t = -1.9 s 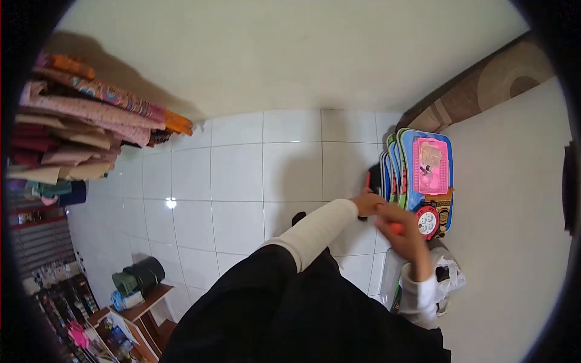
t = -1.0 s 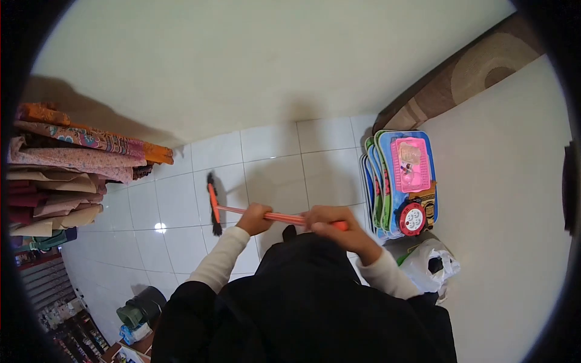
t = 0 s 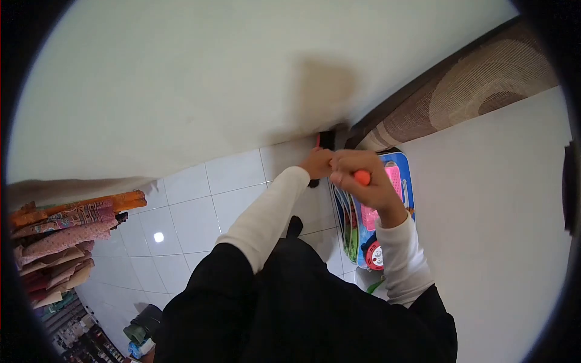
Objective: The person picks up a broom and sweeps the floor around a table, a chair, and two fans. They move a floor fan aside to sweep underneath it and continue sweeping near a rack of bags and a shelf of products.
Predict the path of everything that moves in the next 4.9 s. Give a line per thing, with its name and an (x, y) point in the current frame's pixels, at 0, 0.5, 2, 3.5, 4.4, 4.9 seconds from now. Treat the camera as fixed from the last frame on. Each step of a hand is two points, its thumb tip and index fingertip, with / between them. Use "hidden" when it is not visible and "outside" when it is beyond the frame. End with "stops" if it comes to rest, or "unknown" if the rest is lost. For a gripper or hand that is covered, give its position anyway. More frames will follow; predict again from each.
orange broom with black bristles: (323, 145) (248, 225) (153, 235) (329, 193) (335, 166) (395, 144)
left hand: (337, 168)/(336, 168) (261, 218)/(251, 223) (179, 221)/(176, 231) (347, 201)/(329, 191) (324, 179)/(318, 177) (390, 160)/(383, 158)
right hand: (333, 179)/(346, 183) (260, 263)/(277, 253) (136, 255)/(143, 255) (360, 298)/(373, 293) (392, 163)/(389, 175) (512, 131)/(500, 152)

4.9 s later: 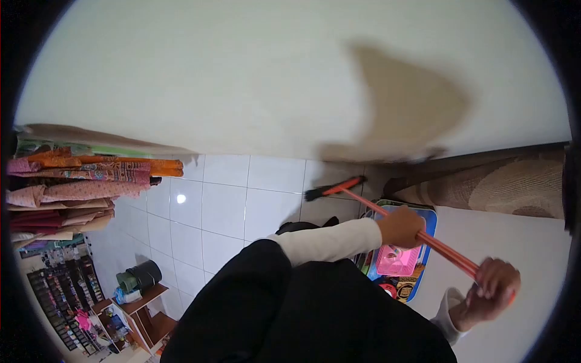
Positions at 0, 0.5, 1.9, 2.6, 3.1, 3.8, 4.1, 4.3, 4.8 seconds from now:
orange broom with black bristles: (425, 239) (266, 212) (150, 215) (149, 289) (152, 276) (147, 329) (201, 334) (183, 323) (136, 309)
left hand: (417, 240)/(412, 235) (288, 211)/(279, 213) (168, 206)/(169, 210) (171, 276)/(174, 281) (163, 260)/(161, 261) (158, 311)/(163, 313) (214, 321)/(219, 321) (196, 310)/(196, 308) (140, 291)/(145, 292)
right hand: (509, 288)/(494, 293) (252, 254)/(266, 250) (135, 226)/(136, 225) (113, 277)/(114, 276) (132, 283)/(127, 278) (118, 337)/(117, 332) (175, 337)/(174, 334) (161, 330)/(161, 330) (127, 323)/(122, 321)

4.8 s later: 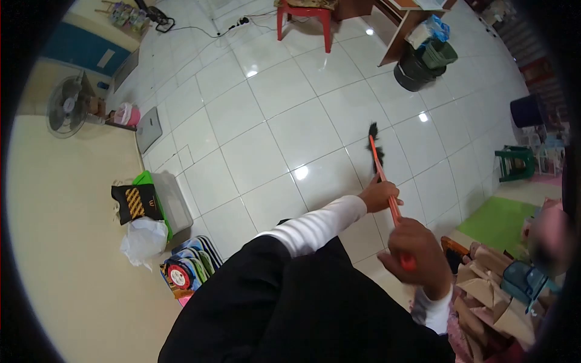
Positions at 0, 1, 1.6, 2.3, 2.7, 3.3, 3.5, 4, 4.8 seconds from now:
orange broom with black bristles: (393, 203) (428, 187) (283, 134) (310, 89) (363, 88) (390, 117) (429, 112) (451, 56) (426, 50)
left hand: (400, 205)/(391, 201) (426, 190)/(416, 187) (297, 150)/(286, 158) (327, 104)/(323, 108) (375, 117)/(364, 116) (379, 137)/(373, 136) (424, 133)/(417, 131) (438, 92)/(428, 85) (419, 78)/(415, 78)
right hand: (384, 257)/(402, 257) (438, 222)/(451, 224) (321, 108)/(322, 104) (317, 70)/(315, 69) (363, 66)/(373, 57) (424, 105)/(430, 112) (447, 105)/(455, 108) (511, 45)/(508, 51) (441, 24)/(445, 26)

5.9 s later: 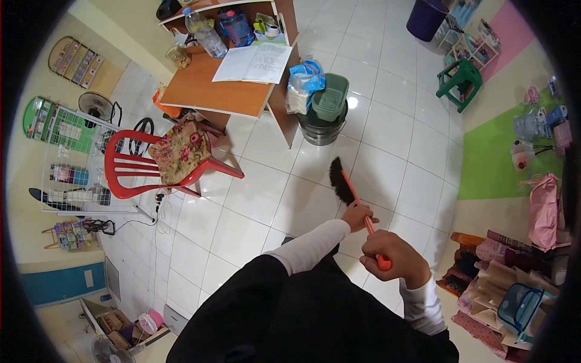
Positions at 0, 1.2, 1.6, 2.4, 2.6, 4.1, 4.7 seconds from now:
orange broom with black bristles: (369, 223) (321, 135) (343, 152) (336, 156) (353, 150) (394, 183) (413, 213)
left hand: (376, 223)/(366, 221) (321, 151)/(316, 152) (346, 172)/(337, 170) (334, 175)/(327, 174) (360, 169)/(350, 167) (379, 189)/(377, 183) (401, 214)/(398, 207)
right hand: (365, 261)/(378, 260) (334, 108)/(335, 123) (351, 127)/(354, 141) (350, 136)/(357, 149) (332, 150)/(341, 152) (400, 198)/(404, 199) (427, 261)/(423, 259)

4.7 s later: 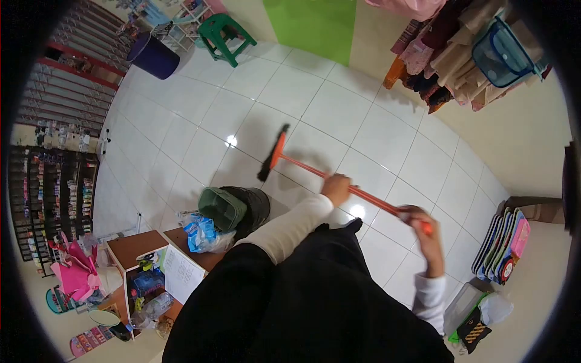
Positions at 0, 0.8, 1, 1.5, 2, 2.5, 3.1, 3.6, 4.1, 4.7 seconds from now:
orange broom with black bristles: (356, 191) (432, 188) (388, 174) (468, 167) (454, 140) (365, 91) (455, 132) (535, 169) (495, 127) (439, 103)
left hand: (354, 187)/(345, 188) (418, 195)/(411, 191) (373, 179)/(367, 177) (454, 182)/(445, 175) (449, 156)/(442, 155) (362, 130)/(360, 126) (434, 145)/(428, 138) (518, 184)/(518, 179) (484, 138)/(482, 134) (428, 112)/(425, 107)
right hand: (412, 221)/(408, 219) (464, 207)/(466, 204) (426, 195)/(426, 192) (537, 181)/(521, 186) (456, 135)/(458, 139) (405, 105)/(402, 106) (514, 143)/(503, 150) (560, 167)/(558, 176) (504, 121)/(503, 125) (469, 85)/(466, 91)

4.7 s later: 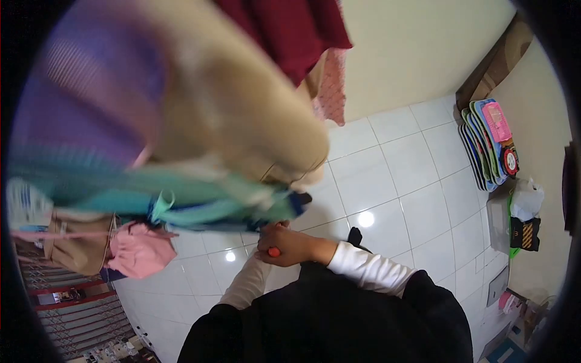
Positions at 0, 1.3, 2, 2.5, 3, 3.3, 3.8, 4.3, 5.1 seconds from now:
orange broom with black bristles: (274, 251) (220, 283) (196, 311) (227, 326) (179, 331) (186, 318) (182, 318) (168, 314) (170, 288)
left hand: (290, 224)/(285, 221) (244, 272)/(239, 271) (226, 289)/(222, 292) (241, 311)/(238, 314) (196, 311)/(199, 316) (207, 302)/(208, 303) (196, 307)/(195, 309) (190, 300)/(193, 305) (192, 277)/(192, 282)
right hand: (260, 259)/(268, 257) (205, 309)/(206, 308) (170, 344)/(173, 337) (228, 345)/(230, 343) (158, 355)/(161, 354) (169, 342)/(170, 341) (175, 334)/(176, 333) (145, 332)/(147, 332) (147, 299)/(157, 298)

